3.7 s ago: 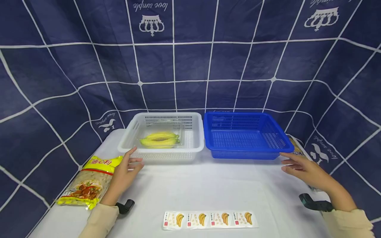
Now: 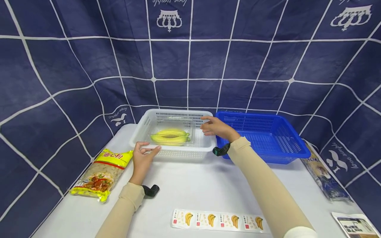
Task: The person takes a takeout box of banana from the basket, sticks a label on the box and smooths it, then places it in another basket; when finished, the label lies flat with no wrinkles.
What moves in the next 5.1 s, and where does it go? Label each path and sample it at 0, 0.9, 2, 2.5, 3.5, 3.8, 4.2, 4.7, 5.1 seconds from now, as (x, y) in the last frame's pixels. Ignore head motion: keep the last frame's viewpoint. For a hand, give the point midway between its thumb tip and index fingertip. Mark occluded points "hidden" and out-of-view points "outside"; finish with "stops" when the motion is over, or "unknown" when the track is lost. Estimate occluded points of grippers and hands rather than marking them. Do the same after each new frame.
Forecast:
clear plastic box of bananas: (172, 132) (172, 132) (175, 132) (179, 131) (188, 127) (193, 130) (201, 142) (212, 156) (217, 170)
right hand: (198, 123) (188, 124) (186, 122) (190, 121) (210, 120) (217, 125) (227, 137) (240, 151) (247, 165)

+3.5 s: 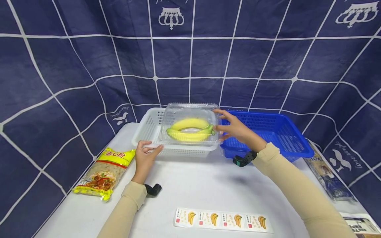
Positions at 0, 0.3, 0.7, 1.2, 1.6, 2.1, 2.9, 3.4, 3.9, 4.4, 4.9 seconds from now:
clear plastic box of bananas: (190, 126) (195, 129) (204, 141) (215, 155) (220, 170) (225, 182) (225, 177) stops
left hand: (153, 145) (153, 146) (153, 145) (153, 145) (153, 145) (153, 145) (153, 144) (152, 144) (154, 151) (168, 183) (171, 219)
right hand: (212, 119) (219, 124) (229, 136) (242, 151) (250, 165) (253, 179) (250, 172) (251, 171) (255, 170) (255, 174) (226, 209)

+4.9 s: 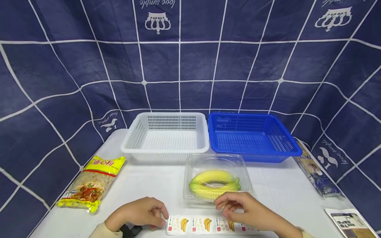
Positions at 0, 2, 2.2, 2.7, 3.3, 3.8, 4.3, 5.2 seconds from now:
banana sticker label: (179, 224) hidden hidden hidden (207, 205) (219, 181) (221, 170) (217, 169)
right hand: (219, 212) (186, 234) (198, 228) (204, 225) (213, 206) (219, 180) (220, 171) (215, 169)

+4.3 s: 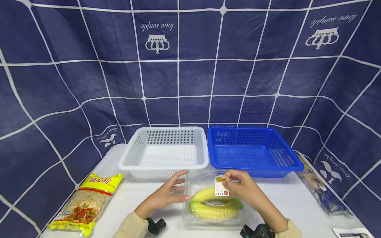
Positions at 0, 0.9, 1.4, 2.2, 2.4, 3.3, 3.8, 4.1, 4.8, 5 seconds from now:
left hand: (186, 185) (190, 188) (190, 188) (190, 187) (191, 186) (191, 190) (191, 190) (191, 192) stops
right hand: (221, 187) (215, 185) (215, 184) (213, 186) (212, 185) (255, 164) (307, 156) (309, 163) (300, 164) (300, 164)

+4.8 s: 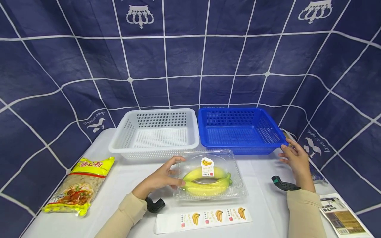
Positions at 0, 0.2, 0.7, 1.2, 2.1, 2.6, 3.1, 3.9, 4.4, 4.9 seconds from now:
clear plastic box of bananas: (208, 176) (208, 176) (204, 178) (201, 160) (204, 137) (212, 127) (221, 121) (230, 122) (233, 128) (233, 130)
banana sticker label: (208, 167) (207, 167) (204, 168) (199, 149) (204, 127) (211, 117) (221, 111) (231, 114) (234, 122) (235, 125)
left hand: (182, 173) (181, 174) (176, 175) (169, 157) (175, 131) (184, 120) (197, 112) (210, 114) (214, 119) (216, 121)

